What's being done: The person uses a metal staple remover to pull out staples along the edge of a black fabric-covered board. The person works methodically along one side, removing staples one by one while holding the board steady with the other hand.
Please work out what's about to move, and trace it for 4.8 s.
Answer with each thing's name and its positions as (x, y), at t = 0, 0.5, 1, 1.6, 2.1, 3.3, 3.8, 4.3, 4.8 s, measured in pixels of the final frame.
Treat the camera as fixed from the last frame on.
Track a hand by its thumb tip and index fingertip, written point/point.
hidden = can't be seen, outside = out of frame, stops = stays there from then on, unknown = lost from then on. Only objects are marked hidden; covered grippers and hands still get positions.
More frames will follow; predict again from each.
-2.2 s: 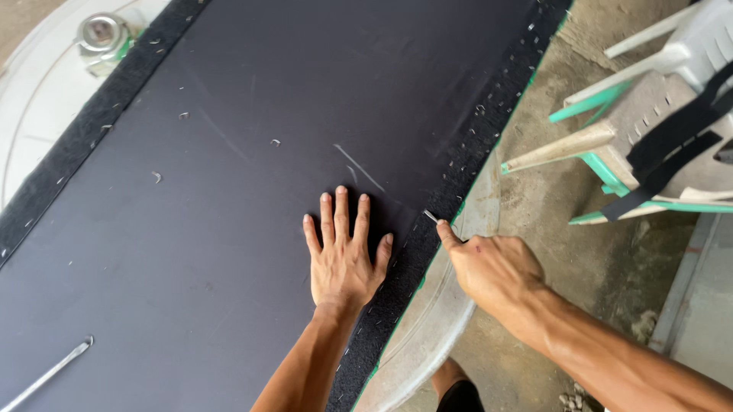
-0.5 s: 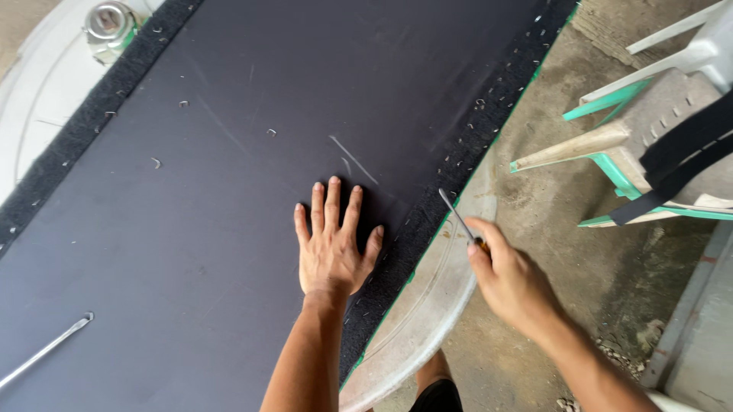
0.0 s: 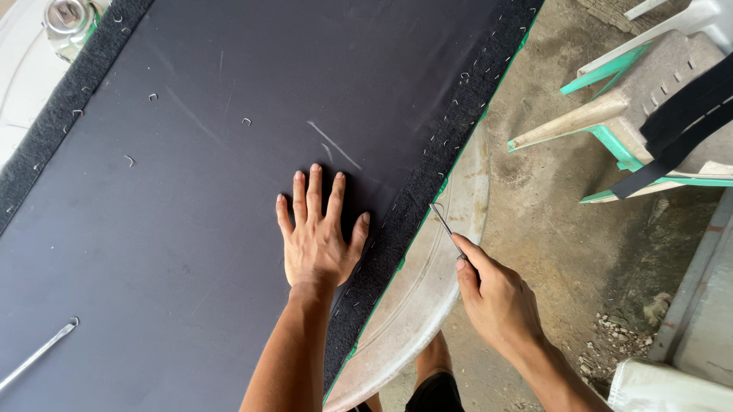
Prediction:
flathead screwdriver with amber and black handle: (458, 248) (457, 241) (454, 244) (451, 230) (445, 233) (435, 214) (429, 231) stops
right hand: (458, 266)/(458, 240) (457, 263)/(457, 232) (453, 260)/(452, 238) (453, 255)/(453, 227) (446, 255)/(446, 225) (431, 221)/(436, 225) (441, 249)/(429, 217) (449, 258)/(434, 221) (443, 258)/(442, 257)

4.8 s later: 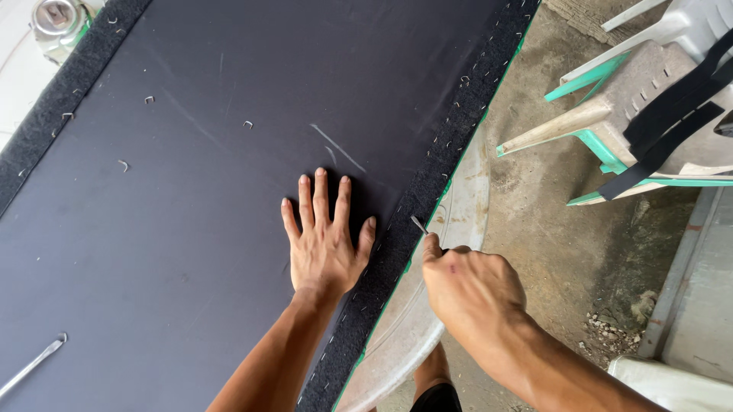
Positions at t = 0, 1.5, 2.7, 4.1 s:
flathead screwdriver with amber and black handle: (433, 241) (421, 231) (417, 226) (448, 264)
right hand: (450, 264)/(449, 263) (440, 255)/(421, 219) (438, 259)/(421, 214) (448, 287)/(451, 255)

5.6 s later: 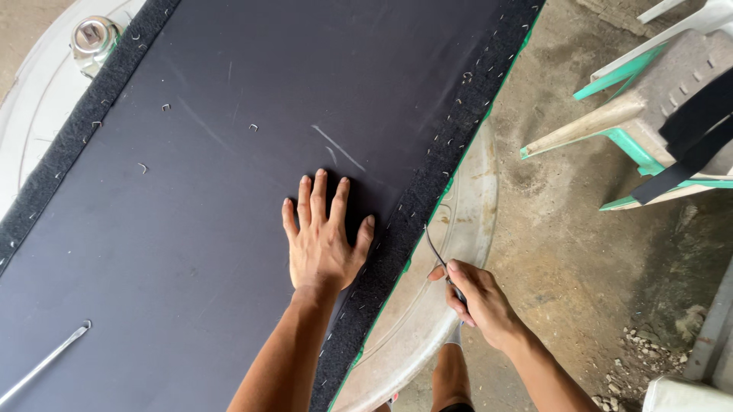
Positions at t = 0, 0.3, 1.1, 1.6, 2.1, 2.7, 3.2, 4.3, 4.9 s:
flathead screwdriver with amber and black handle: (444, 267) (453, 255) (452, 263) (438, 269) (396, 260) (440, 275) (420, 277) (454, 246) (423, 269)
right hand: (450, 264)/(430, 279) (450, 256)/(449, 257) (449, 282)/(453, 248) (431, 280)/(439, 249) (386, 291)/(410, 253) (437, 301)/(440, 265) (402, 315)/(437, 258) (464, 272)/(458, 243) (417, 269)/(429, 251)

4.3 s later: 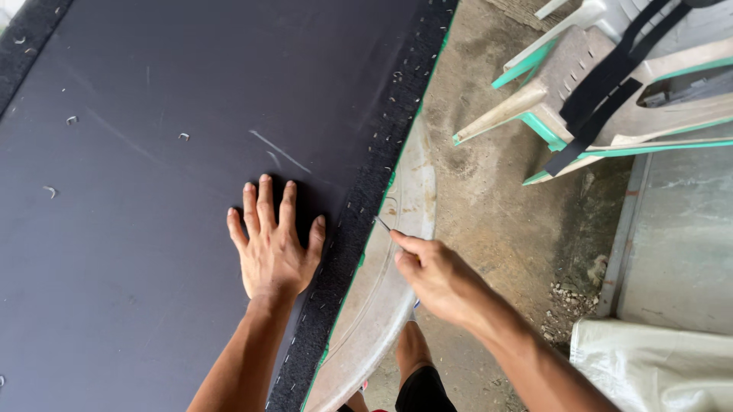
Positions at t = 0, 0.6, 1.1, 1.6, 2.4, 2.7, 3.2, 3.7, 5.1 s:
flathead screwdriver with amber and black handle: (400, 239) (372, 265) (390, 259) (391, 254) (381, 254) (390, 251) (393, 247) (400, 238) (414, 248)
left hand: (320, 219)/(287, 182) (321, 219)/(291, 182) (319, 215)/(288, 180) (321, 215)/(291, 179) (320, 211)/(290, 175) (320, 212)/(291, 177) (318, 213)/(289, 179) (321, 214)/(292, 179) (374, 222)/(361, 202)
right hand: (411, 264)/(404, 236) (365, 266)/(378, 247) (383, 273)/(392, 244) (383, 278)/(390, 243) (365, 274)/(391, 234) (386, 274)/(396, 238) (390, 272)/(396, 237) (404, 265)/(403, 230) (413, 261)/(408, 243)

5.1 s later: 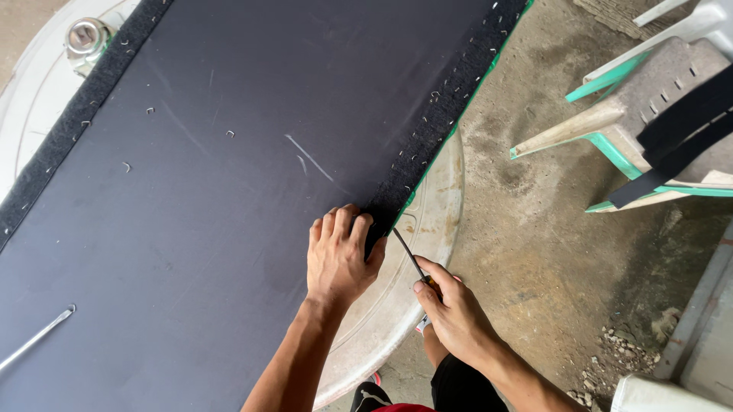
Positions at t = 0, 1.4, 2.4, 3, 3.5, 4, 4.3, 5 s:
flathead screwdriver with amber and black handle: (419, 270) (417, 275) (408, 274) (410, 263) (412, 265) (411, 253) stops
right hand: (416, 284)/(415, 264) (412, 289)/(413, 266) (409, 289)/(408, 258) (414, 282)/(415, 253) (404, 277)/(403, 250) (411, 270)/(411, 247) (408, 270)/(400, 245) (410, 266)/(406, 241)

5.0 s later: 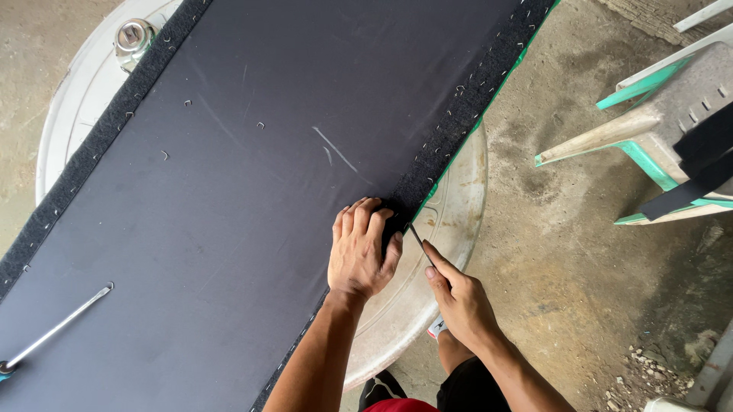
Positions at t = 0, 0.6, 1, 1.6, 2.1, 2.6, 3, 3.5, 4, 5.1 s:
flathead screwdriver with amber and black handle: (431, 261) (422, 268) (437, 258) (433, 274) (401, 258) (383, 248) (385, 240) (384, 241) (388, 240) (398, 254)
left hand: (397, 237)/(389, 211) (393, 233)/(390, 211) (392, 228)/(389, 204) (387, 229)/(386, 206) (284, 233)/(268, 198) (274, 232)/(256, 196) stops
right hand: (427, 270)/(424, 244) (427, 262)/(413, 280) (420, 269)/(431, 256) (435, 275)/(421, 267) (408, 291)/(409, 252) (388, 271)/(389, 237) (384, 251)/(395, 246) (382, 264)/(388, 233) (388, 261)/(395, 228) (394, 275)/(401, 244)

